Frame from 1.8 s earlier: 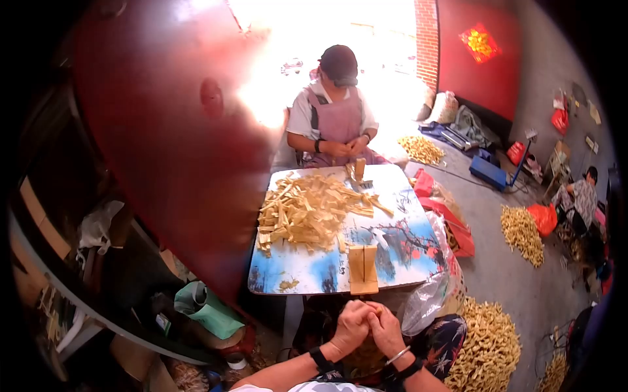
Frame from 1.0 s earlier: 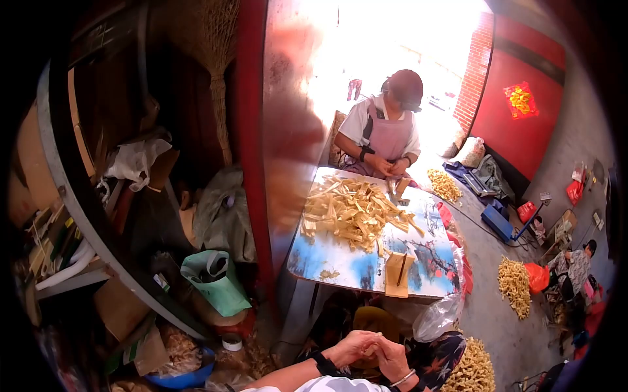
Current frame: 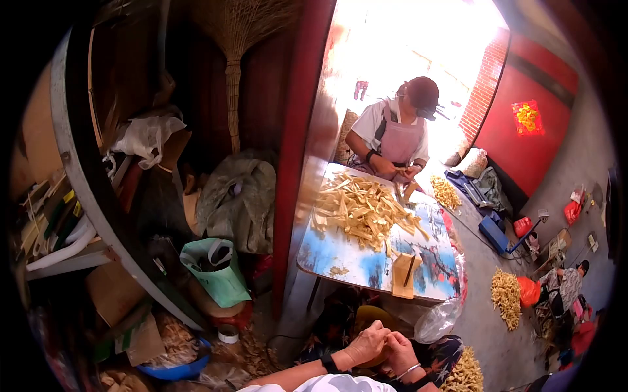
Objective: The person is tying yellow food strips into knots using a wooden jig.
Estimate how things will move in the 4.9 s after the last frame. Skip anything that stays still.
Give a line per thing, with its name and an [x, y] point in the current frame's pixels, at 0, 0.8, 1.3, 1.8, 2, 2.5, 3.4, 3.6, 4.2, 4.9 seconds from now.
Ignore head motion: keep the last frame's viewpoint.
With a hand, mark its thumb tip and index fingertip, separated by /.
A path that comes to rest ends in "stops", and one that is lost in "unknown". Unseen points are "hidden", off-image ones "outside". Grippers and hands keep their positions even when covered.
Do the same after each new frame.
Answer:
long yellow food strip: hidden [395, 323] [404, 311] [412, 324] [412, 315] [405, 267] [410, 328] [398, 334] [400, 344] [405, 334]
left hand: [386, 338]/[389, 332] [388, 313]/[388, 314] [401, 321]/[402, 318] [401, 326]/[397, 330] [400, 317]/[397, 321] [400, 265]/[397, 268] [390, 329]/[389, 333] [390, 336]/[391, 337] [401, 338]/[412, 334] [400, 338]/[401, 334]
right hand: [389, 336]/[384, 336] [405, 328]/[401, 333] [408, 318]/[407, 318] [413, 324]/[412, 324] [418, 313]/[415, 316] [413, 268]/[415, 269] [411, 326]/[409, 325] [396, 347]/[395, 345] [405, 335]/[398, 337] [408, 334]/[402, 333]

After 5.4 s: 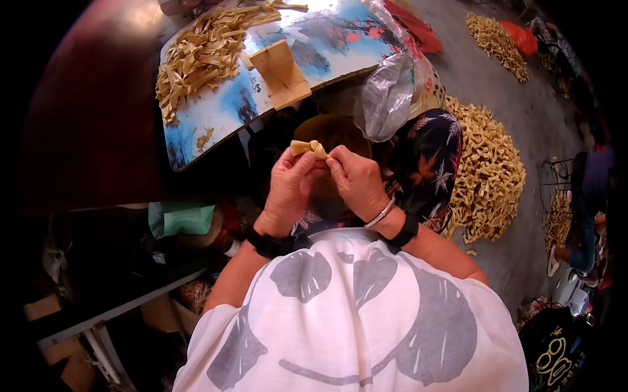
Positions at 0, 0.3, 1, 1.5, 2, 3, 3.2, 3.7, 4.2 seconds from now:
long yellow food strip: [312, 149] [316, 143] [312, 141] [279, 61] [261, 107] [332, 163] [336, 168] [331, 166] [324, 154]
left hand: [309, 151]/[313, 145] [321, 161]/[328, 154] [300, 156]/[305, 160] [263, 66]/[266, 72] [257, 91]/[263, 87] [324, 168]/[328, 168] [324, 174]/[327, 172] [325, 167]/[333, 155] [319, 161]/[318, 160]
right hand: [329, 161]/[334, 161] [317, 145]/[319, 146] [313, 129]/[317, 135] [289, 53]/[296, 54] [311, 101]/[317, 90] [340, 161]/[341, 161] [336, 159]/[341, 161] [333, 159]/[326, 161] [324, 159]/[324, 162]

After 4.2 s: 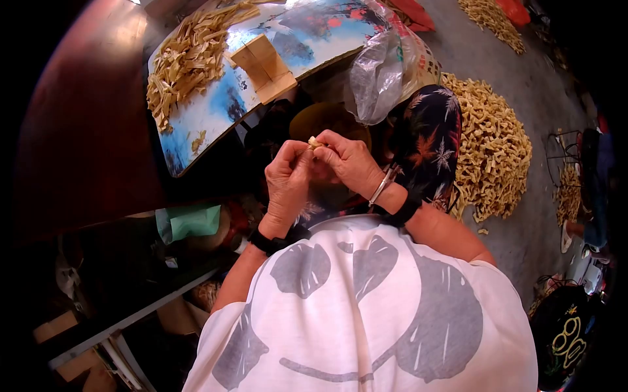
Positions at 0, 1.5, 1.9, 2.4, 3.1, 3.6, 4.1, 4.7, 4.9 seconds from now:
long yellow food strip: [314, 144] [299, 121] [256, 57] [252, 108] [315, 147] [327, 158] [319, 146] [309, 138] [305, 135]
left hand: [310, 151]/[310, 151] [285, 138]/[290, 140] [244, 67]/[247, 71] [248, 94]/[254, 88] [314, 154]/[322, 153] [315, 157]/[323, 142] [308, 153]/[309, 144] [307, 145]/[306, 135] [308, 146]/[305, 135]
right hand: [314, 148]/[315, 152] [300, 108]/[302, 110] [268, 43]/[275, 42] [292, 85]/[299, 81] [310, 182]/[312, 179] [326, 141]/[329, 144] [324, 143]/[316, 148] [321, 152]/[322, 154] [312, 150]/[322, 138]

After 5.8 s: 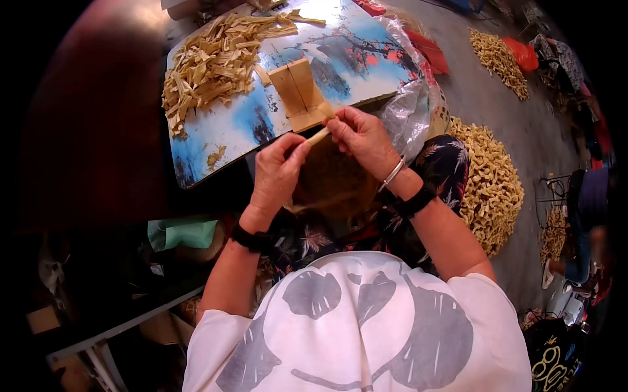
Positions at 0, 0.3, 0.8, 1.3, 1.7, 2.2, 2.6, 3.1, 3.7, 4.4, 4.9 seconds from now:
long yellow food strip: [318, 136] [296, 84] [299, 148] [337, 165] [344, 191] [344, 198] [344, 192] [337, 182] [323, 176] [343, 177] [305, 107]
left hand: [307, 145]/[306, 146] [282, 89]/[285, 93] [304, 109]/[309, 105] [328, 175]/[335, 176] [337, 198]/[340, 196] [332, 197]/[340, 178] [332, 192]/[335, 183] [338, 193]/[338, 188] [326, 185]/[325, 172] [327, 192]/[329, 196] [289, 115]/[288, 118]
right hand: [328, 122]/[329, 126] [310, 72]/[315, 70] [323, 118]/[322, 118] [337, 171]/[337, 163] [355, 199]/[355, 192] [344, 191]/[345, 189] [352, 185]/[340, 187] [341, 188]/[336, 188] [331, 205]/[338, 196] [334, 182]/[338, 182] [318, 91]/[316, 96]

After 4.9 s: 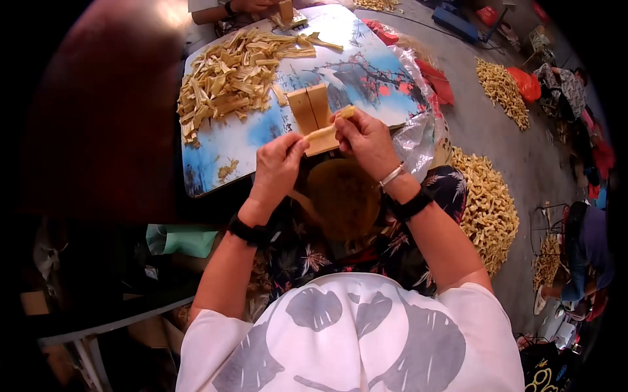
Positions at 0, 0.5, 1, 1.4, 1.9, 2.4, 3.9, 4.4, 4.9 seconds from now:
long yellow food strip: [321, 132] [286, 150] [324, 189] [340, 195] [349, 213] [354, 212] [344, 213] [351, 198] [356, 199]
left hand: [305, 139]/[304, 141] [294, 115]/[294, 117] [330, 179]/[334, 181] [332, 199]/[336, 197] [345, 218]/[345, 210] [347, 216]/[354, 211] [328, 206]/[330, 203] [349, 220]/[347, 210] [339, 215]/[343, 219]
right hand: [335, 118]/[332, 123] [331, 112]/[335, 109] [335, 200]/[337, 197] [331, 198]/[331, 190] [358, 231]/[352, 222] [359, 214]/[359, 204] [361, 220]/[361, 224] [350, 206]/[349, 196] [345, 208]/[347, 202]

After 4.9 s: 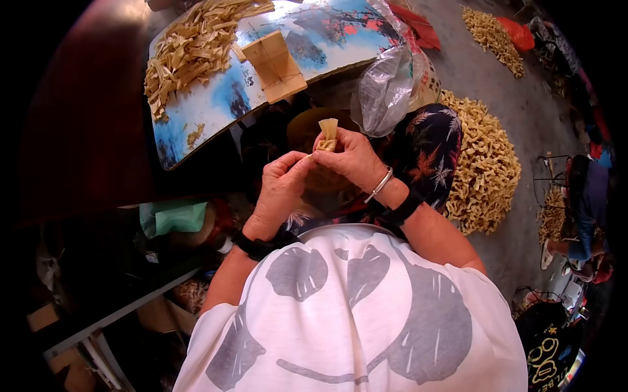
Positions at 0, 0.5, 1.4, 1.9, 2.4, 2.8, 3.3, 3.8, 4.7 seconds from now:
long yellow food strip: [326, 140] [289, 87] [307, 109] [322, 145] [329, 166] [324, 156] [321, 145] [303, 144] [311, 151]
left hand: [309, 159]/[315, 163] [271, 96]/[275, 103] [298, 112]/[304, 107] [318, 155]/[322, 151] [313, 154]/[323, 140] [316, 156]/[323, 142] [317, 155]/[316, 149] [311, 150]/[312, 140] [299, 167]/[302, 178]
right hand: [314, 151]/[318, 145] [302, 73]/[306, 81] [298, 115]/[295, 105] [321, 182]/[319, 180] [328, 146]/[329, 153] [326, 152]/[319, 158] [322, 149]/[320, 145] [325, 160]/[320, 148] [307, 152]/[312, 149]

